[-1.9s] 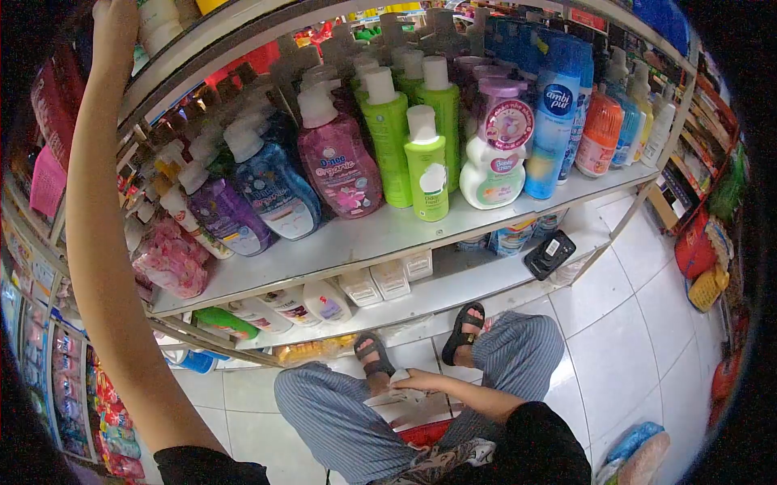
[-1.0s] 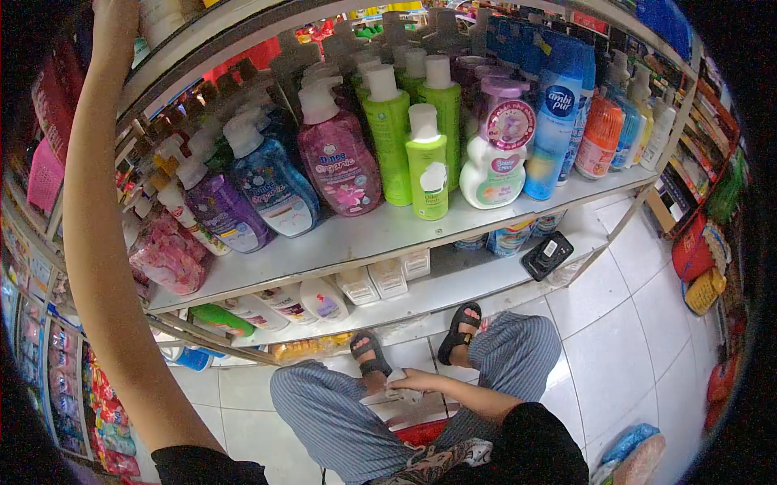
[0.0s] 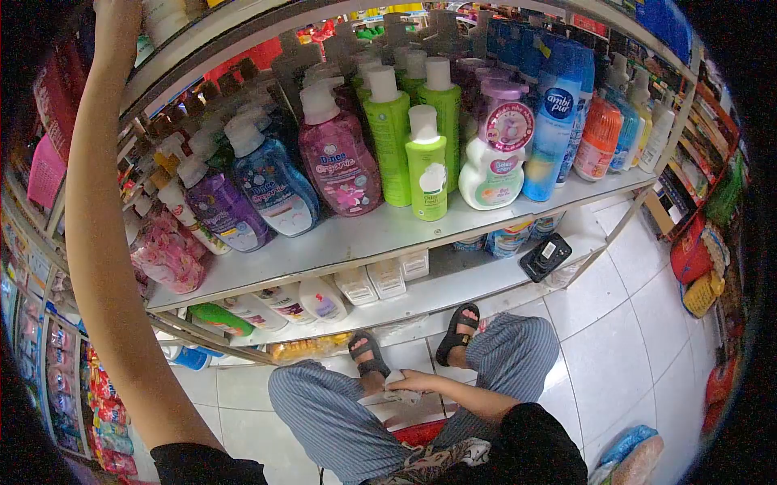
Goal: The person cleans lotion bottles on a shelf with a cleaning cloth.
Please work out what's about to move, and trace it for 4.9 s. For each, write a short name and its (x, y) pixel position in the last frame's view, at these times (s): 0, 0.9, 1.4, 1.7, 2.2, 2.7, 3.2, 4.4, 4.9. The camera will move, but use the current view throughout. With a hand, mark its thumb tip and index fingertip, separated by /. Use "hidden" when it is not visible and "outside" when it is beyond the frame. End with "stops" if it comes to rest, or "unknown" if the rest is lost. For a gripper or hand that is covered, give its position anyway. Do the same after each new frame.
grey-white cleaning cloth: (401, 388) (401, 388) (401, 388) (399, 388) (400, 381) (351, 266) (277, 291) (344, 268) (303, 269)
right hand: (386, 388)/(391, 382) (386, 390)/(396, 380) (387, 390)/(390, 383) (386, 391)/(388, 382) (392, 380)/(393, 363) (357, 283)/(354, 248) (291, 296)/(282, 272) (355, 281)/(341, 248) (307, 280)/(308, 251)

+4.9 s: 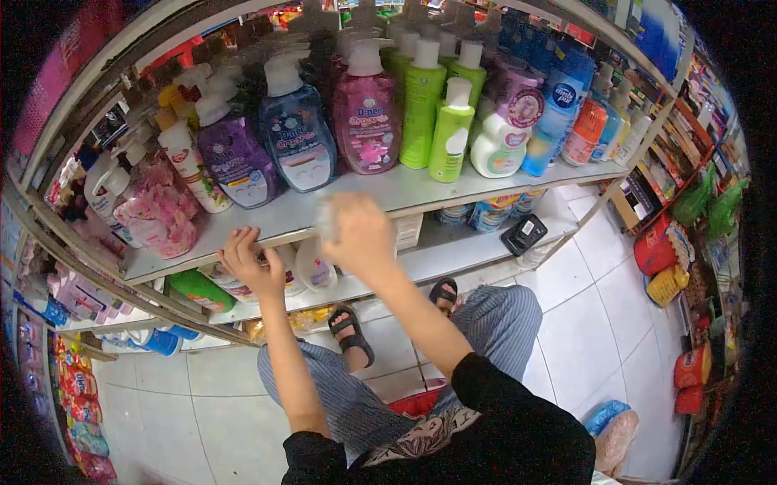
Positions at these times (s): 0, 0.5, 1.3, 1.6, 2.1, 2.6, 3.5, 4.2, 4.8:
grey-white cleaning cloth: (328, 219) (420, 222) (385, 202) (335, 274) (398, 292) (443, 258) (402, 260) (411, 261) (402, 264)
right hand: (331, 232)/(335, 200) (412, 230)/(422, 198) (380, 209)/(395, 178) (343, 284)/(339, 259) (404, 293)/(393, 282) (440, 259)/(446, 255) (405, 268)/(407, 261) (409, 273)/(412, 264) (403, 275)/(406, 264)

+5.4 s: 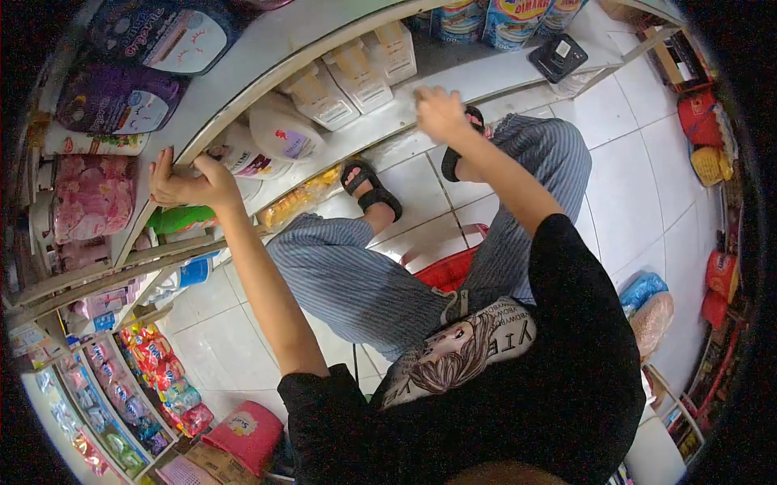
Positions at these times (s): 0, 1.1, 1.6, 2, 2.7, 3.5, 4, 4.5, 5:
grey-white cleaning cloth: (420, 107) (409, 97) (430, 90) (454, 90) (428, 97) (373, 142) (423, 111) (340, 146) (429, 102)
left hand: (191, 155)/(170, 150) (187, 152)/(167, 149) (190, 142)/(169, 149) stops
right hand: (426, 114)/(426, 103) (416, 105)/(420, 96) (430, 97)/(436, 90) (447, 91)/(453, 85) (421, 101)/(429, 96) (376, 144)/(382, 138) (424, 110)/(430, 103) (355, 151)/(359, 144) (431, 105)/(432, 96)

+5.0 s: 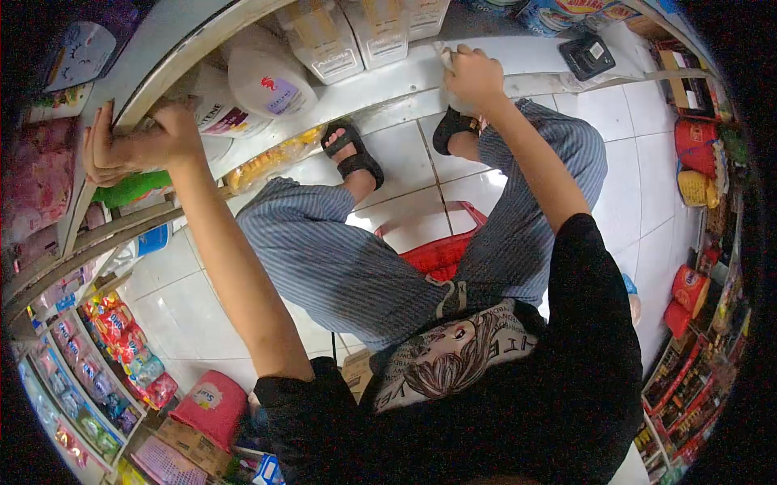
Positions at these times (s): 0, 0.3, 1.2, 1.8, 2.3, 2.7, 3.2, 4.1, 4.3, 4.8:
grey-white cleaning cloth: (448, 70) (379, 93) (376, 98) (404, 86) (412, 102) (372, 104) (419, 93) (427, 69) (422, 48) (414, 35)
left hand: (143, 87)/(114, 105) (139, 84)/(111, 106) (130, 123)/(105, 146) (152, 142)/(132, 153) (156, 152)/(137, 152) (152, 155)/(138, 144) (140, 156)/(132, 126) (134, 162)/(131, 126) stops
right hand: (450, 74)/(452, 64) (383, 101)/(390, 95) (386, 99)/(387, 82) (402, 90)/(399, 69) (416, 111)/(414, 90) (367, 102)/(375, 90) (398, 72)/(419, 69) (397, 33)/(412, 27) (427, 10)/(438, 3) (447, 12)/(453, 5)

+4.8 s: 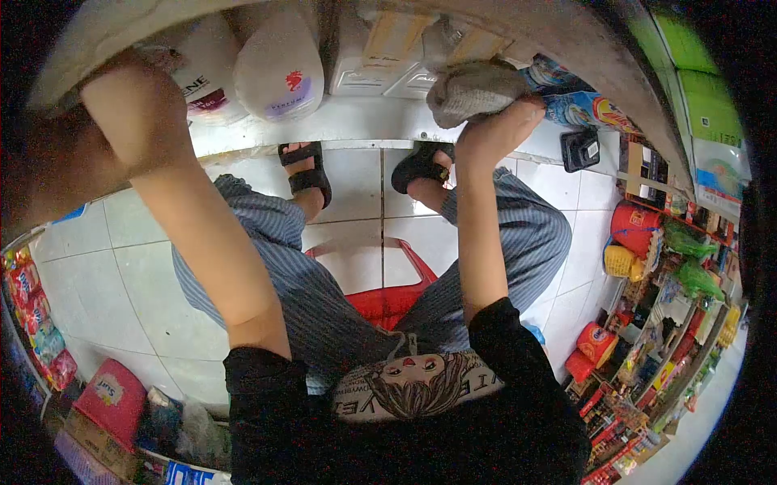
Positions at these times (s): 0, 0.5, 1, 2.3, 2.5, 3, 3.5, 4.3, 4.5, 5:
grey-white cleaning cloth: (476, 93) (525, 157) (432, 203) (398, 192) (410, 199) (397, 202) (375, 193) (368, 204) (378, 216) (424, 235)
left hand: (63, 138)/(78, 76) (50, 154)/(61, 84) unknown
right hand: (532, 98)/(528, 84) (571, 146)/(567, 131) (398, 175)/(411, 107) (364, 166)/(367, 102) (371, 171)/(372, 108) (358, 172)/(355, 113) (335, 163)/(337, 103) (337, 177)/(334, 110) (350, 187)/(343, 121) (399, 208)/(403, 140)

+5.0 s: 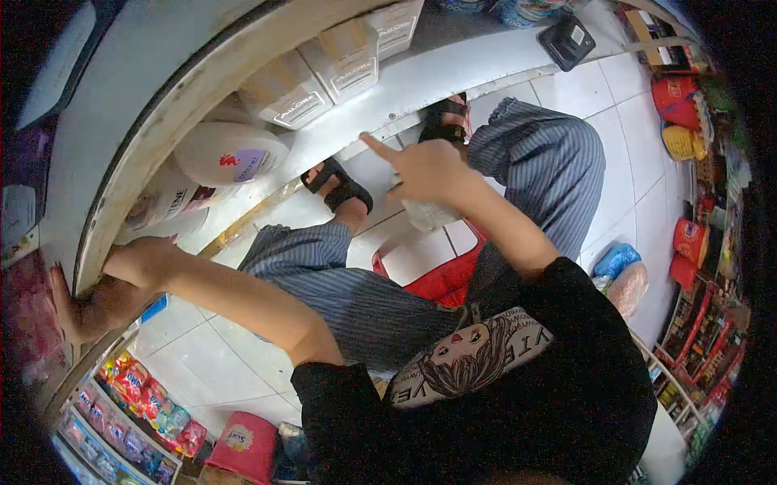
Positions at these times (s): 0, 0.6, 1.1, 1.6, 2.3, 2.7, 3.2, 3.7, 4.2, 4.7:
grey-white cleaning cloth: (429, 211) (452, 194) (486, 70) (464, 52) (426, 20) (495, 48) (407, 92) (289, 155) (343, 135) (436, 87)
left hand: (77, 246)/(58, 286) (89, 228)/(68, 261) (110, 231)/(92, 256) (89, 247)/(74, 271) (91, 250)/(66, 262) (105, 246)/(66, 258) (90, 230)/(71, 254) (105, 213)/(76, 237) (127, 208)/(88, 218) (124, 201)/(90, 216)
right hand: (396, 197)/(365, 137) (423, 171)/(418, 110) (485, 52)/(497, 44) (458, 49)/(467, 41) (427, 31)/(427, 25) (493, 62)/(501, 52) (419, 113)/(414, 100) (309, 173)/(296, 160) (359, 148)/(344, 131) (442, 98)/(440, 77)

